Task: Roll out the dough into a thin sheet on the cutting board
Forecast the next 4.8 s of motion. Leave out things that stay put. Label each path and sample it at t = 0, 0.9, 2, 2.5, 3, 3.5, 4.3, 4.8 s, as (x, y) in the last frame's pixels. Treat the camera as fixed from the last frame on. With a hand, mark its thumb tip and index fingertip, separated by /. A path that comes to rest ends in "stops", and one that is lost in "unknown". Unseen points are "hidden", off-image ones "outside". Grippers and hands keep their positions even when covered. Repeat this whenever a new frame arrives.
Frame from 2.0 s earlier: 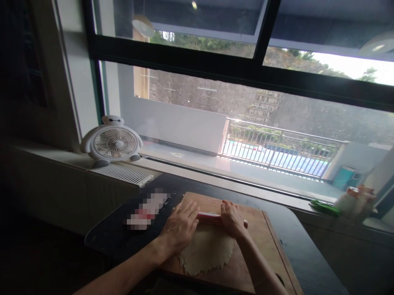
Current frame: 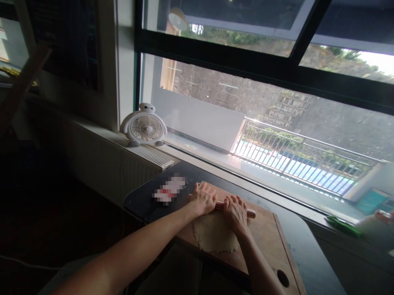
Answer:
wooden rolling pin: (223, 206) (223, 205) (225, 203) (224, 205) (225, 203) (224, 203) (227, 202) (243, 201)
left hand: (218, 196)/(216, 195) (218, 194)/(215, 188) (217, 190)/(215, 184) (218, 192)/(216, 187) (217, 188)/(216, 184) (216, 188)/(214, 185) (216, 178)/(217, 177) (207, 204)/(201, 205)

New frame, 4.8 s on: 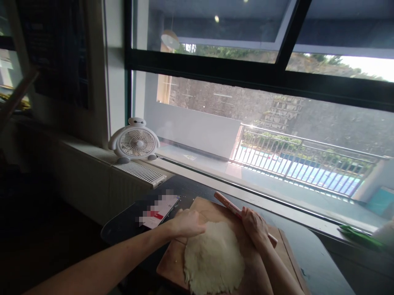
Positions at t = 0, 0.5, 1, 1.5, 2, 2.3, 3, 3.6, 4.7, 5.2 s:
wooden rolling pin: (244, 217) (251, 218) (250, 218) (233, 229) (232, 228) (232, 228) (232, 227) (234, 230) (233, 231) (232, 233)
flat sheet of dough: (213, 256) (215, 249) (220, 263) stops
left hand: (201, 226)/(194, 228) (216, 221)/(218, 214) (218, 215)/(218, 214) (225, 209)/(222, 208) (225, 209)/(222, 204) (225, 209)/(222, 203) (225, 209)/(222, 202) (230, 211)/(227, 204) unknown
right hand: (244, 208)/(245, 217) (255, 217)/(249, 213) (247, 215)/(248, 214) (237, 219)/(236, 218) (237, 217)/(238, 211) (238, 220)/(238, 211) (242, 223)/(239, 211) (249, 226)/(245, 211) (247, 222)/(245, 212) (246, 224)/(242, 213)

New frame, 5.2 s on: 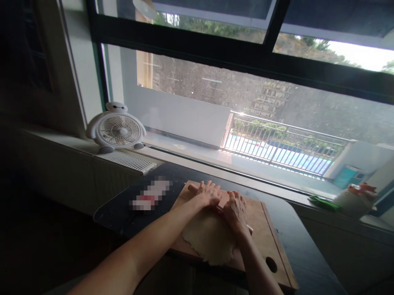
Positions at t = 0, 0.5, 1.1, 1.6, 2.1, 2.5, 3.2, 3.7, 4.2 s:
wooden rolling pin: (220, 209) (219, 208) (219, 203) (219, 205) (218, 204) (217, 203) (217, 204) (216, 203) (217, 201)
left hand: (221, 196)/(219, 189) (220, 196)/(218, 189) (220, 190)/(219, 185) (220, 195)/(218, 188) (218, 194)/(216, 187) (210, 186)/(207, 183) (212, 190)/(208, 185) (211, 187)/(208, 183) (211, 187)/(208, 182)
right hand: (232, 200)/(229, 192) (233, 201)/(228, 193) (236, 194)/(232, 187) (234, 196)/(230, 190) (233, 194)/(231, 188) (231, 193)/(231, 188) (229, 195)/(229, 193) (228, 193)/(230, 189) (228, 192)/(229, 188)

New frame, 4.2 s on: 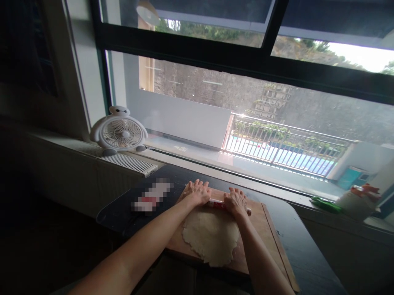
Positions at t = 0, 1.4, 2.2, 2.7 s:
wooden rolling pin: (217, 203) (217, 206) (222, 195) (228, 195)
right hand: (228, 194)/(229, 191) (229, 198)/(229, 199) (233, 188)/(231, 192) (239, 192)/(238, 198)

